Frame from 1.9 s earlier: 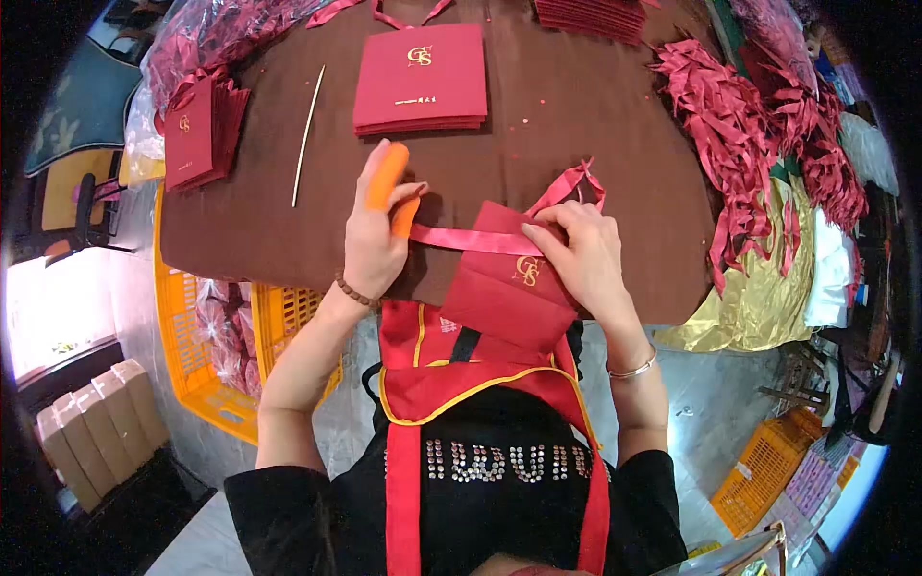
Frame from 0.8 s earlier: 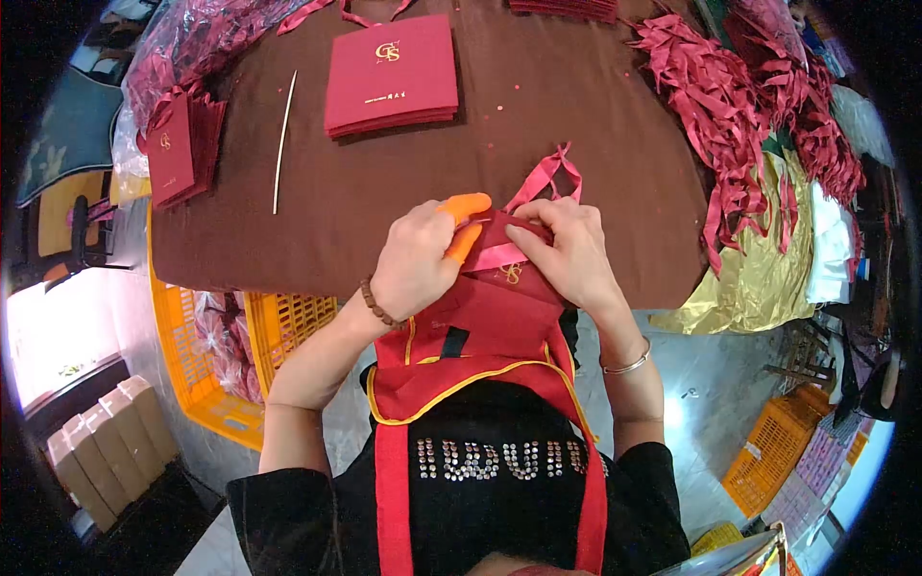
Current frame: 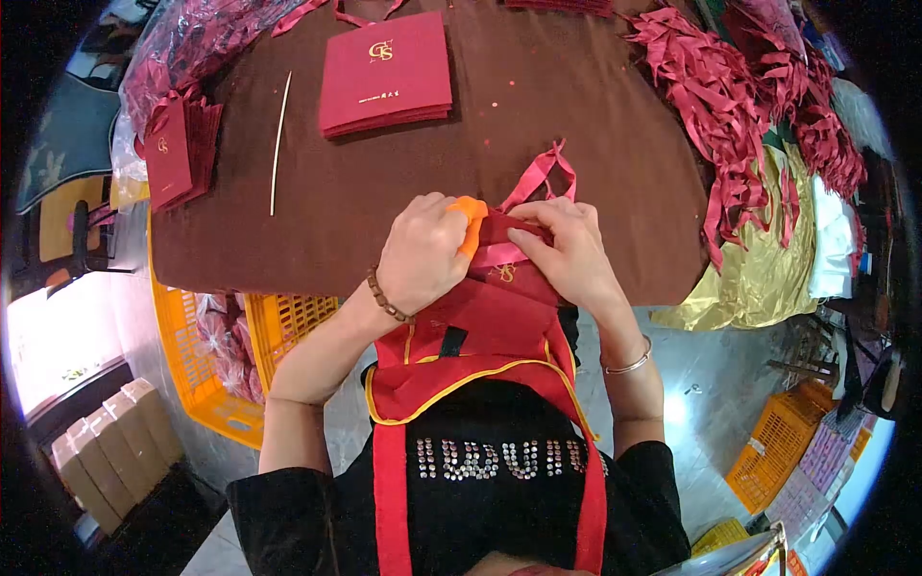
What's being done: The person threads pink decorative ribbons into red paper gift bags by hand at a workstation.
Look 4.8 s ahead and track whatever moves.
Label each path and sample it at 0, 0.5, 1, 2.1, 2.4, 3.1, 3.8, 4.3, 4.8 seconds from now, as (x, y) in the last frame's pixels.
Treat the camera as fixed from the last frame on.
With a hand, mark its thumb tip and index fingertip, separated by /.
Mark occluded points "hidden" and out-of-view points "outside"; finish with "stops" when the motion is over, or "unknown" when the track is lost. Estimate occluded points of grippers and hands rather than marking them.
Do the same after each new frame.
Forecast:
left hand: (471, 233)/(470, 223) (460, 215)/(464, 203) (469, 232)/(469, 205) (495, 244)/(501, 229) (486, 235)/(490, 209) (488, 236)/(488, 227) (480, 233)/(490, 219) (491, 237)/(501, 226) (481, 232)/(488, 221)

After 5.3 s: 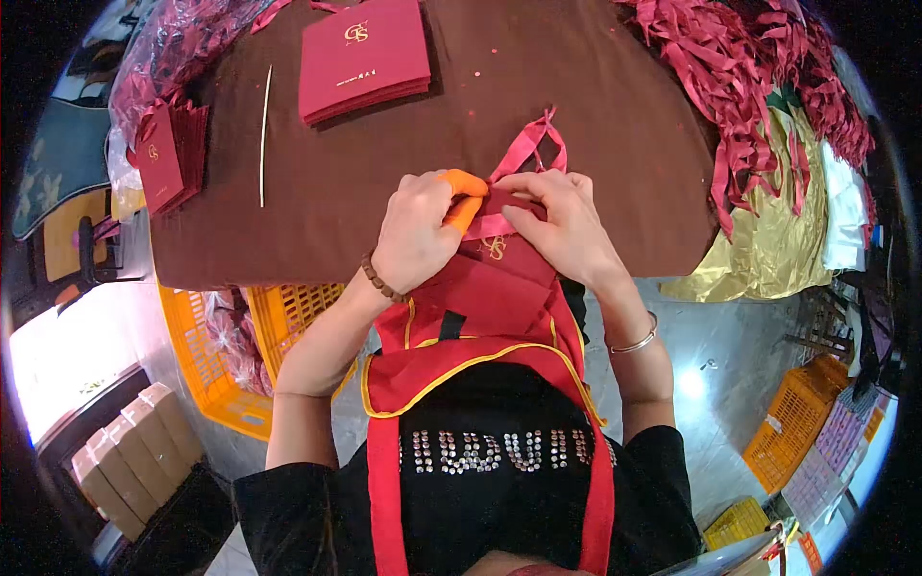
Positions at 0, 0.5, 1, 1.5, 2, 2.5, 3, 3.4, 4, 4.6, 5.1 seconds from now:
red paper gift bag with gold logo: (487, 259) (487, 260) (485, 257) (484, 255) (485, 257) (482, 254) (468, 263) (466, 267) (475, 257) (481, 261) (483, 263)
pink satin ribbon: (490, 226) (494, 225) (493, 227) (481, 228) (485, 234) (486, 255) (468, 287) (467, 292) (475, 266) (483, 261) (485, 259)
left hand: (468, 205)/(477, 189) (465, 203)/(474, 189) (459, 200)/(456, 168) (458, 200)/(454, 186) (456, 203)/(457, 186) (437, 208)/(438, 183) (433, 268)/(445, 237) (433, 271)/(441, 244) (444, 229)/(444, 201) (448, 227)/(440, 188) (449, 220)/(447, 187)

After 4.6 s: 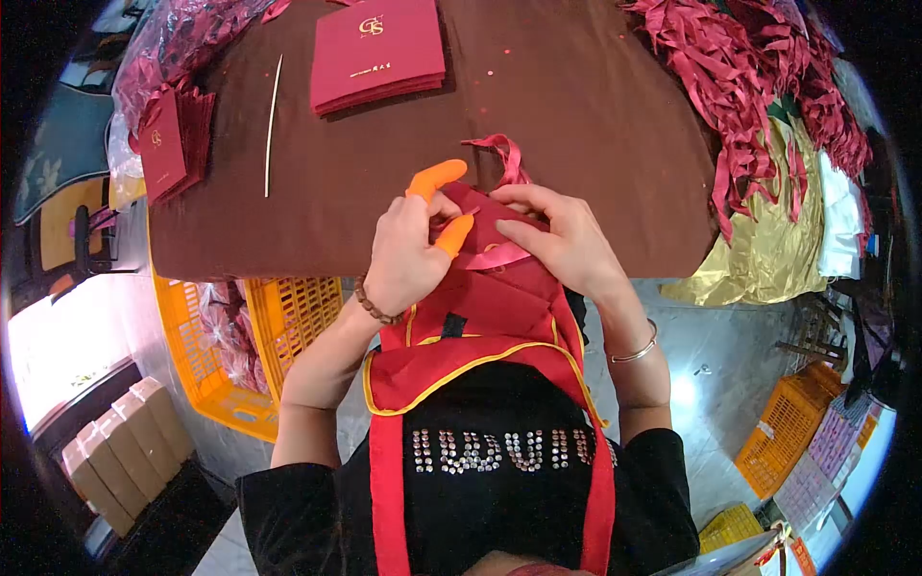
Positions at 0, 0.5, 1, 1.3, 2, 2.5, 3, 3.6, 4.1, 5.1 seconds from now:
red paper gift bag with gold logo: (490, 256) (491, 259) (490, 259) (491, 259) (483, 252) (485, 254) (492, 263) (482, 269) (477, 276) (463, 282)
pink satin ribbon: (491, 256) (493, 255) (492, 251) (494, 255) (479, 255) (483, 257) (492, 259) (479, 273) (471, 286) (452, 296)
left hand: (458, 222)/(451, 182) (458, 215)/(457, 182) (466, 215)/(464, 189) (465, 218)/(472, 204) (443, 210)/(442, 186) (456, 221)/(446, 170) (462, 223)/(458, 203) (456, 247)/(454, 223) (459, 255)/(453, 238) (447, 248)/(447, 239)
right hand: (508, 223)/(501, 195) (511, 221)/(503, 194) (511, 221)/(502, 195) (510, 221)/(503, 197) (509, 219)/(500, 196) (505, 219)/(497, 198) (505, 228)/(496, 208) (495, 243)/(487, 217) (486, 259)/(481, 229) (480, 269)/(476, 259)

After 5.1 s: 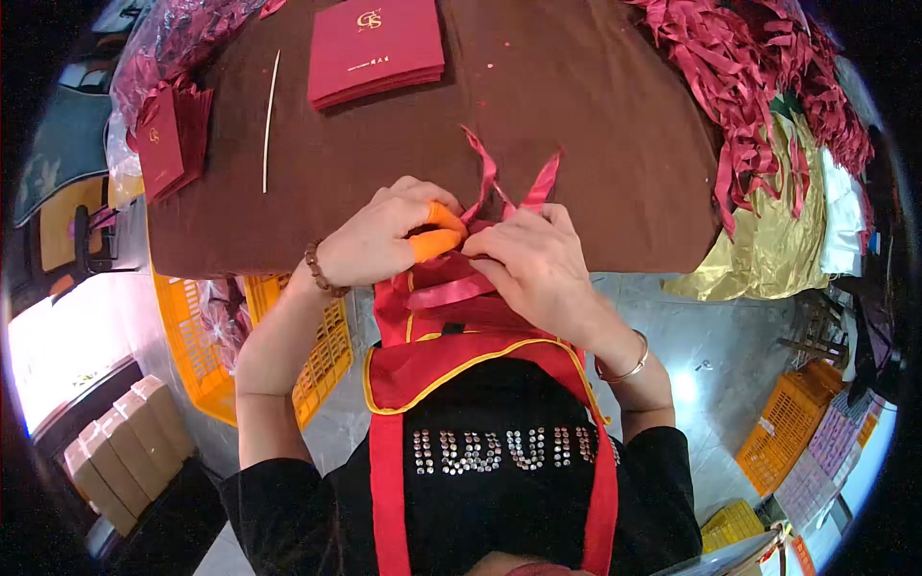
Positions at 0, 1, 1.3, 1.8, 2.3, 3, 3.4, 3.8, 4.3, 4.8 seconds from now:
red paper gift bag with gold logo: (464, 276) (462, 261) (456, 264) (466, 262) (488, 256) (512, 253) (510, 250) (496, 256) (495, 274) (489, 284)
pink satin ribbon: (452, 291) (409, 205) (431, 231) (464, 257) (485, 238) (507, 221) (509, 209) (496, 224) (491, 240) (485, 254)
left hand: (447, 242)/(447, 233) (303, 101)/(330, 92) (407, 136)/(432, 138) (422, 161)/(437, 143) (448, 184)/(452, 159) (486, 198)/(463, 206) (461, 170)/(465, 123) (467, 231)/(458, 127) (467, 277)/(479, 170) (451, 292)/(478, 198)
right hand: (481, 264)/(476, 253) (480, 251)/(478, 237) (486, 233)/(474, 213) (513, 217)/(519, 208) (529, 176)/(531, 176) (584, 162)/(580, 163) (604, 155)/(596, 156) (586, 168)/(580, 174) (594, 185)/(587, 186) (592, 195)/(584, 199)

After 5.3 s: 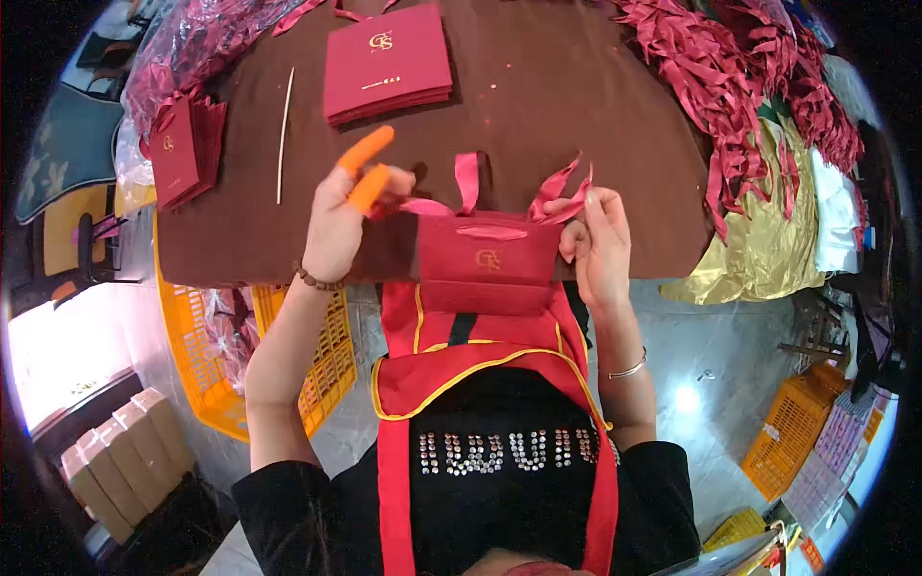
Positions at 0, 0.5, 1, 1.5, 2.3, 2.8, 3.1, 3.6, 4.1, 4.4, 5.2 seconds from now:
red paper gift bag with gold logo: (487, 264) (483, 274) (488, 238) (498, 273) (493, 267) (498, 268) (486, 275) (482, 284) (493, 278) (520, 238) (487, 251)
pink satin ribbon: (490, 232) (484, 245) (488, 193) (477, 230) (485, 222) (491, 225) (475, 240) (465, 242) (478, 236) (521, 183) (515, 207)
left hand: (383, 173)/(389, 136) (562, 169)/(561, 154) (502, 45)/(526, 36) (502, 160)/(527, 142) (480, 224)/(481, 206) (505, 217)/(499, 208) (490, 169)/(484, 158) (495, 150)/(492, 102) (469, 137)/(474, 106) (416, 156)/(427, 136) (454, 265)/(438, 186)
right hand: (593, 192)/(581, 196) (551, 191)/(548, 193) (515, 238)/(513, 188) (522, 252)/(520, 189) (520, 237)/(536, 170) (524, 246)/(540, 176) (513, 257)/(525, 187) (509, 271)/(514, 194) (521, 264)/(529, 193) (562, 219)/(586, 165) (546, 208)/(564, 189)

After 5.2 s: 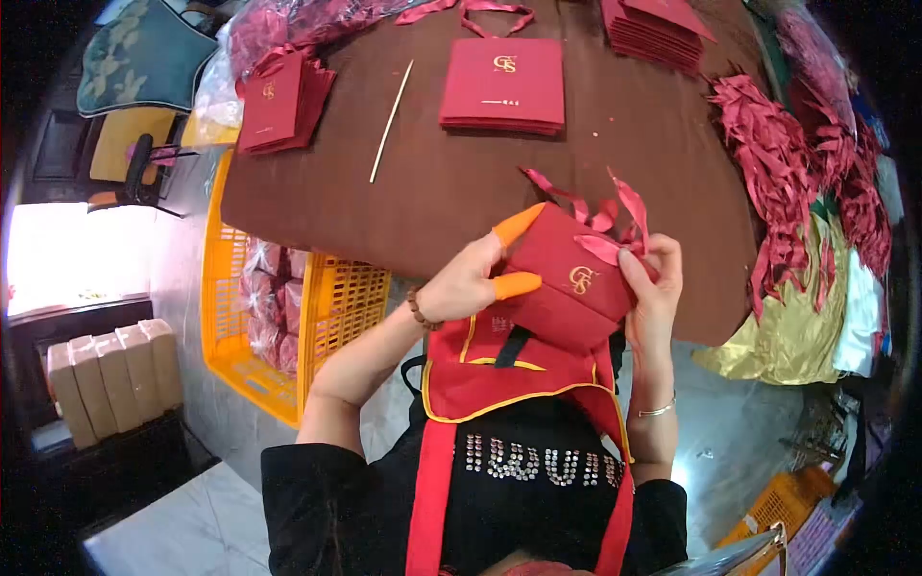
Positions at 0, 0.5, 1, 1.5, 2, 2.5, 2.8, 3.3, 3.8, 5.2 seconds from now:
red paper gift bag with gold logo: (569, 279) (626, 324) (671, 326) (376, 69) (272, 94) (266, 99) stops
pink satin ribbon: (601, 248) (646, 266) (710, 312) (403, 11) (267, 64) (275, 69) stops
red paper gift bag with gold logo: (503, 79) (503, 79) (503, 79) (503, 79) (503, 79) (503, 79) (511, 79) (626, 106) (649, 163) (672, 238)
left hand: (534, 285)/(536, 211) (568, 365)/(614, 324) (625, 385)/(672, 352) (325, 83)/(311, 58) (292, 99)/(278, 84) (441, 96)/(421, 57) (492, 124)/(486, 87) (572, 94)/(566, 80) (593, 120)/(589, 128) (651, 215)/(667, 192)
right hand: (624, 255)/(642, 242) (691, 218)/(651, 189) (728, 237)/(684, 196) (687, 202)/(672, 191) (677, 202)/(664, 196) (630, 238)/(626, 231) (629, 254)/(630, 247) (672, 251)/(687, 221) (684, 227)/(671, 215) (746, 191)/(747, 190)

